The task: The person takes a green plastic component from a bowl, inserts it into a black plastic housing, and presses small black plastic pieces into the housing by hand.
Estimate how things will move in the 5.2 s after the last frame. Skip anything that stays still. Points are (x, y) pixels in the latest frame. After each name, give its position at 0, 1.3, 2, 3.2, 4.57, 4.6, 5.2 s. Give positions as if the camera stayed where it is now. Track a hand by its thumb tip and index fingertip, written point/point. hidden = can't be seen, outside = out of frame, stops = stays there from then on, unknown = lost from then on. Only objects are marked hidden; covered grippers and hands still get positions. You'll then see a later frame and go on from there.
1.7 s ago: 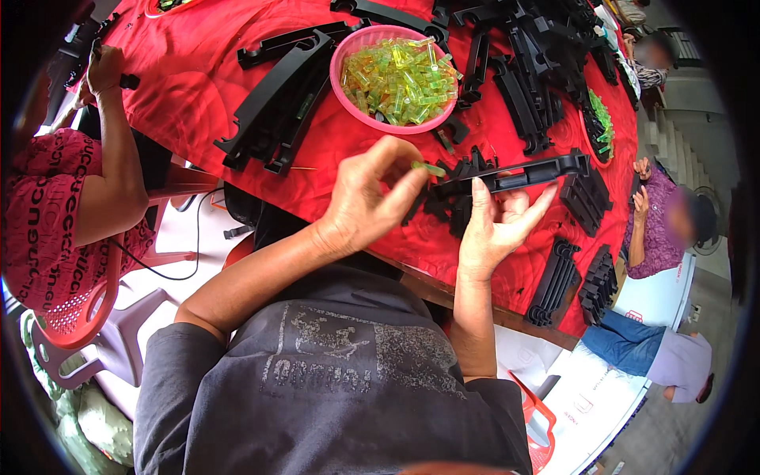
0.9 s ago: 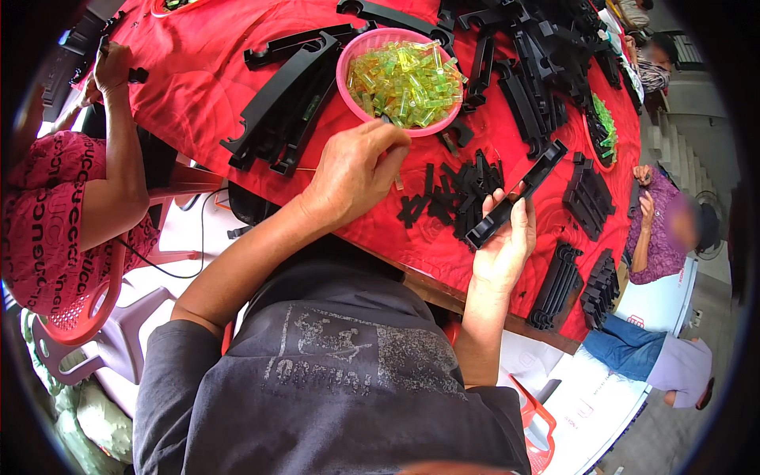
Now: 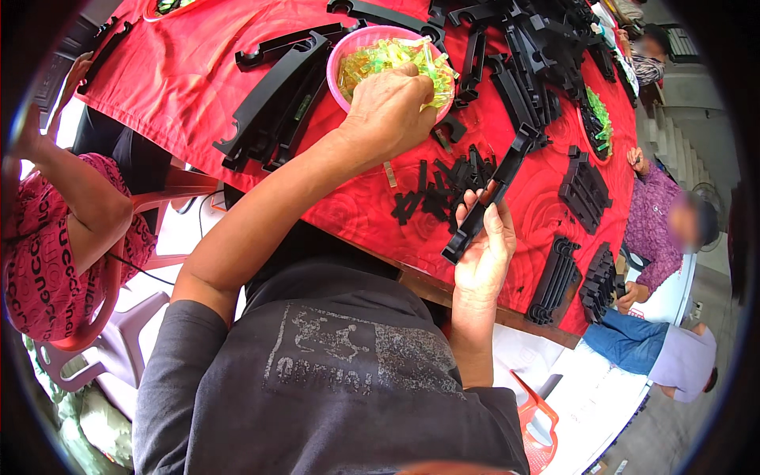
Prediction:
long black plastic housing: (490, 195) (479, 192) (482, 189) (490, 197) (502, 208) (504, 207) (495, 208)
left hand: (427, 109)/(416, 100) (466, 199)/(469, 186) (450, 231)/(473, 189) (459, 249)/(475, 220) (468, 264)/(489, 214) (467, 263)/(489, 214) (391, 178)/(391, 160)
right hand: (491, 206)/(492, 185) (472, 212)/(484, 187) (477, 210)/(487, 188) (487, 214)/(493, 192) (500, 225)/(503, 206) (505, 225)/(508, 206) (503, 222)/(501, 203)

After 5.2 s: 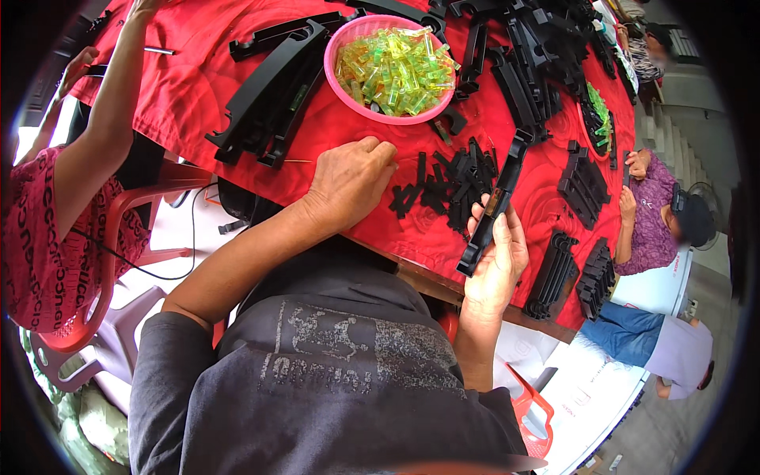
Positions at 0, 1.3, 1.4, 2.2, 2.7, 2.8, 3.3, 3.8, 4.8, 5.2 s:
long black plastic housing: (495, 202) (491, 209) (490, 208) (476, 208) (473, 205) (472, 205) (459, 207) (458, 210) (452, 220) (459, 215)
small translucent green vial: (494, 202) (486, 211) (485, 210) (472, 213) (468, 210) (467, 210) (455, 214) hidden hidden hidden
small black plastic strip: hidden hidden hidden (405, 221) (419, 213) (422, 211) (439, 201) hidden hidden hidden
left hand: (390, 170)/(390, 152) (389, 195)/(392, 186) (390, 195)/(392, 186) (403, 204)/(405, 196) (398, 227)/(405, 216) (404, 224)/(409, 213) (432, 198)/(442, 182) (441, 203)/(445, 196) (441, 211)/(443, 206) (442, 209)/(445, 195)
right hand: (503, 217)/(501, 197) (501, 221)/(495, 200) (500, 221)/(495, 200) (487, 219)/(480, 199) (483, 216)/(477, 196) (481, 217)/(476, 196) (469, 220)/(463, 198) (470, 220)/(460, 198) (460, 246)/(457, 203) (467, 247)/(468, 194)

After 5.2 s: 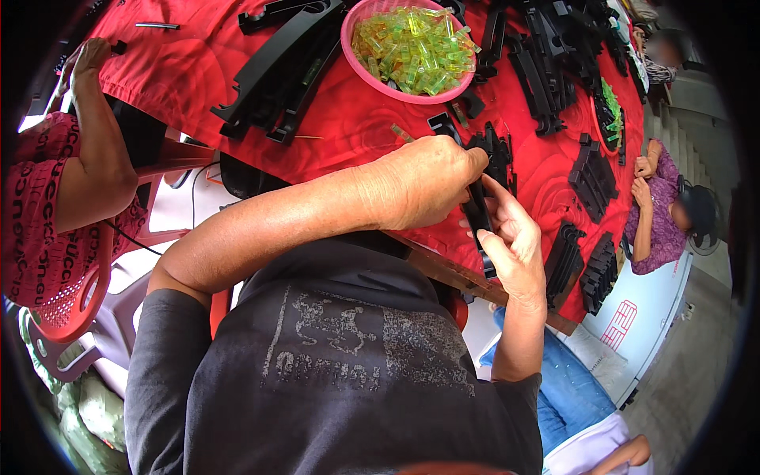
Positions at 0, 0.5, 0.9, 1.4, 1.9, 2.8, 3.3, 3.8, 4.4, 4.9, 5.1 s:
long black plastic housing: (473, 199) (481, 203) (482, 202) (483, 202) (484, 205) (486, 178) (484, 167) (487, 166) (496, 165) (494, 166) (488, 165)
left hand: (457, 193)/(460, 179) (468, 199)/(470, 182) (468, 198)/(469, 182) (469, 200)/(472, 185) (466, 198)/(471, 183) (473, 199)/(462, 178) (478, 167)/(478, 172) (478, 153)/(486, 170) (489, 158)/(491, 172) (489, 169)/(489, 177) (485, 170)/(478, 177)
right hand: (480, 233)/(482, 179) (488, 230)/(493, 177) (486, 225)/(496, 176) (485, 222)/(495, 175) (482, 214)/(498, 173) (486, 201)/(510, 171) (468, 190)/(506, 168) (455, 189)/(507, 171) (461, 189)/(513, 173) (459, 195)/(511, 174) (474, 207)/(508, 179)

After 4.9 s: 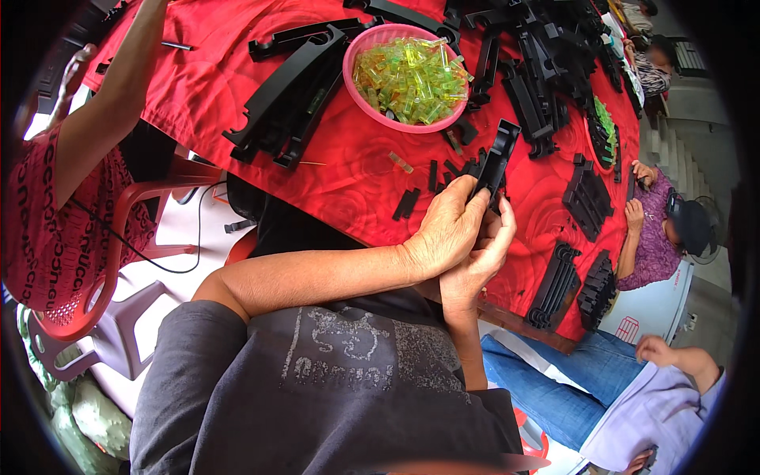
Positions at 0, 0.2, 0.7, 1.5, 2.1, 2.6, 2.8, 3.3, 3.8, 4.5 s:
long black plastic housing: (487, 190) (480, 190) (493, 215) (491, 207) (493, 208) (498, 206) (498, 211) (493, 225) (498, 232) (492, 237)
left hand: (482, 194)/(482, 201) (477, 194)/(471, 201) (491, 221)/(488, 229) (493, 208)/(494, 222) (487, 212)/(491, 226) (487, 208)/(489, 234) (492, 216)/(491, 224) (479, 233)/(476, 235) (479, 248)/(508, 199) (471, 247)/(504, 215)
right hand: (453, 219)/(502, 198) (467, 229)/(500, 202) (518, 210)/(513, 186) (508, 207)/(506, 187) (505, 210)/(509, 190) (505, 213)/(517, 192) (512, 212)/(519, 189) (525, 217)/(534, 197) (535, 216)/(535, 195) (524, 211)/(520, 191)

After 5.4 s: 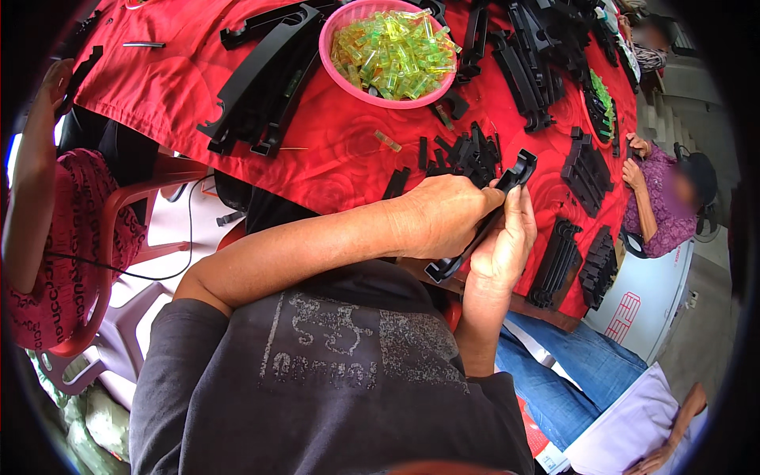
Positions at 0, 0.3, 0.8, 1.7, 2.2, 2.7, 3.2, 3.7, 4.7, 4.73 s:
long black plastic housing: (486, 220) (485, 222) (485, 220) (511, 215) (468, 229) (488, 223) (493, 236) (487, 246) stops
left hand: (474, 224)/(493, 198) (471, 226)/(490, 198) (470, 225)/(494, 196) (477, 239)/(493, 223) (449, 198)/(471, 190) (455, 224)/(445, 205) (467, 245)/(462, 230) (468, 255)/(463, 248) (476, 251)/(468, 244) (477, 250)/(469, 243)
right hand: (518, 190)/(510, 176) (517, 191)/(511, 178) (517, 189)/(510, 176) (548, 190)/(537, 178) (481, 193)/(465, 169) (563, 219)/(511, 179) (597, 255)/(574, 211) (595, 247)/(562, 209) (584, 223)/(548, 198) (584, 223)/(548, 198)

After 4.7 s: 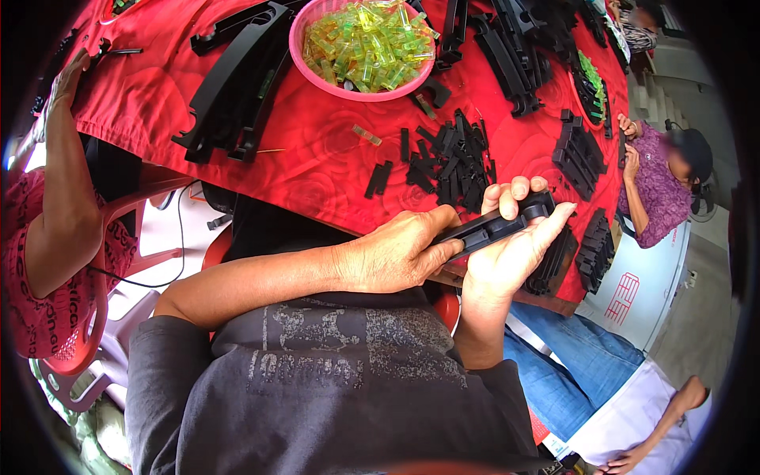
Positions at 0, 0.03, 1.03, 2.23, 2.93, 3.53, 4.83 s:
long black plastic housing: (477, 234) (477, 234) (470, 225) (461, 227) (455, 233) (449, 232) (436, 238)
left hand: (463, 244)/(456, 237) (464, 243)/(457, 236) (466, 232)/(446, 245) (456, 232)/(438, 251) (451, 235)/(437, 259) (444, 238)/(432, 261) (412, 261)/(437, 206)
right hand: (577, 211)/(537, 187) (577, 211)/(537, 187) (557, 195)/(517, 181) (532, 189)/(498, 185) (523, 195)/(491, 195) (511, 193)/(483, 196) (511, 186)/(481, 187)

